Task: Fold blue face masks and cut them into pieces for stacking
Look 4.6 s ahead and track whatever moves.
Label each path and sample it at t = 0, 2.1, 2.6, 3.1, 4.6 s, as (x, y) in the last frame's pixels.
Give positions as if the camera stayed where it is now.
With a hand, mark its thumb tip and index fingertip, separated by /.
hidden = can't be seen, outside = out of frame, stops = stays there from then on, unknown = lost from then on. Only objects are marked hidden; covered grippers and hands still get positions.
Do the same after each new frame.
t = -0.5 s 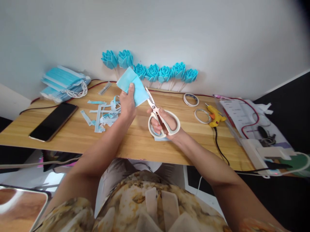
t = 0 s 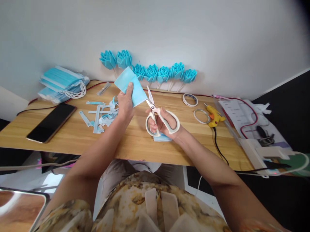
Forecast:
left hand: (131, 80)/(133, 87) (128, 81)/(131, 87) (133, 81)/(133, 88) (133, 82)/(133, 88) (137, 84)/(136, 91)

